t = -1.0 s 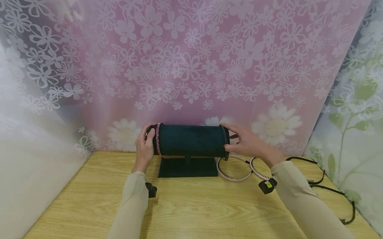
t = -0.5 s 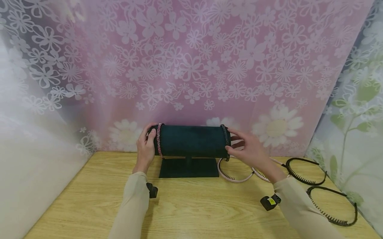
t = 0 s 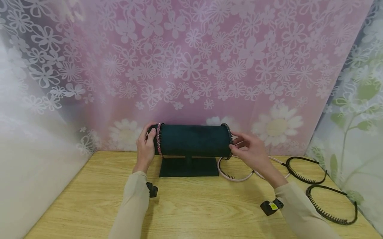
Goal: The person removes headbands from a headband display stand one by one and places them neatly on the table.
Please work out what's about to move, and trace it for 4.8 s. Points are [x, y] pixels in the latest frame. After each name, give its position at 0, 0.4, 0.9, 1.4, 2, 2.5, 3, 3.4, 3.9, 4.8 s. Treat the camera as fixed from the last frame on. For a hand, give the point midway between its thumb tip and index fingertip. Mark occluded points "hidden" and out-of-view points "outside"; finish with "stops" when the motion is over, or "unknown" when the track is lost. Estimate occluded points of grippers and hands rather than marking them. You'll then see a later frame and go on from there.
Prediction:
dark toothed headband: [229, 140] [234, 141] [242, 144] [250, 151] [259, 163] [261, 177] [269, 189] [276, 197] [281, 201] [273, 204]
right hand: [234, 140] [239, 140] [248, 145] [260, 156] [270, 173] [274, 187] [276, 200] [278, 208] [280, 211] [277, 196]

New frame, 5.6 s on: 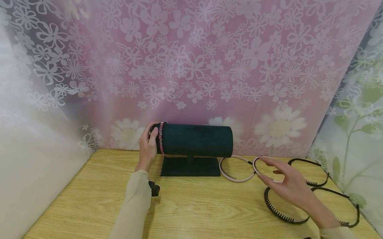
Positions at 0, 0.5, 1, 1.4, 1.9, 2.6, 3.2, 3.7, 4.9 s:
right hand: [263, 166] [251, 153] [241, 146] [232, 139] [220, 134] [199, 128] [186, 125] [177, 124] [167, 129]

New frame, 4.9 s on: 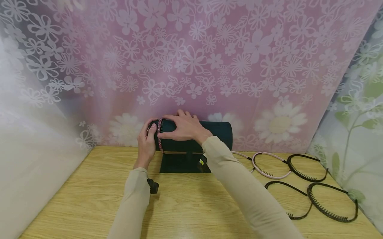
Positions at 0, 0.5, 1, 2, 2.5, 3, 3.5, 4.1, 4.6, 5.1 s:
pink beaded black headband: [159, 135] [160, 135] [162, 135] [171, 136] [176, 136] [181, 136] [185, 137] [190, 137] [196, 137] [201, 137]
right hand: [165, 125] [166, 127] [167, 128] [175, 128] [180, 128] [185, 128] [189, 129] [193, 129] [199, 130] [204, 130]

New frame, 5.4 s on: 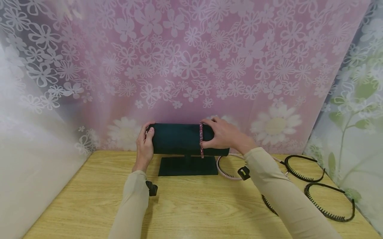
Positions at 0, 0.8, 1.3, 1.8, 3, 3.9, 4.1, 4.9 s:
pink beaded black headband: [202, 140] [208, 140] [214, 140] [218, 140] [223, 139] [226, 138] [227, 139] [229, 139]
right hand: [204, 133] [211, 133] [216, 133] [220, 133] [225, 134] [228, 136] [230, 137] [233, 140]

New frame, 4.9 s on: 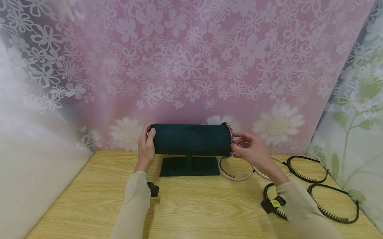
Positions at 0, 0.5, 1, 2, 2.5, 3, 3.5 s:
pink beaded black headband: [231, 139] [233, 139] [239, 140] [249, 161] [244, 174] [238, 183] [235, 193]
right hand: [235, 140] [238, 141] [247, 143] [255, 171] [249, 185] [240, 196] [232, 204]

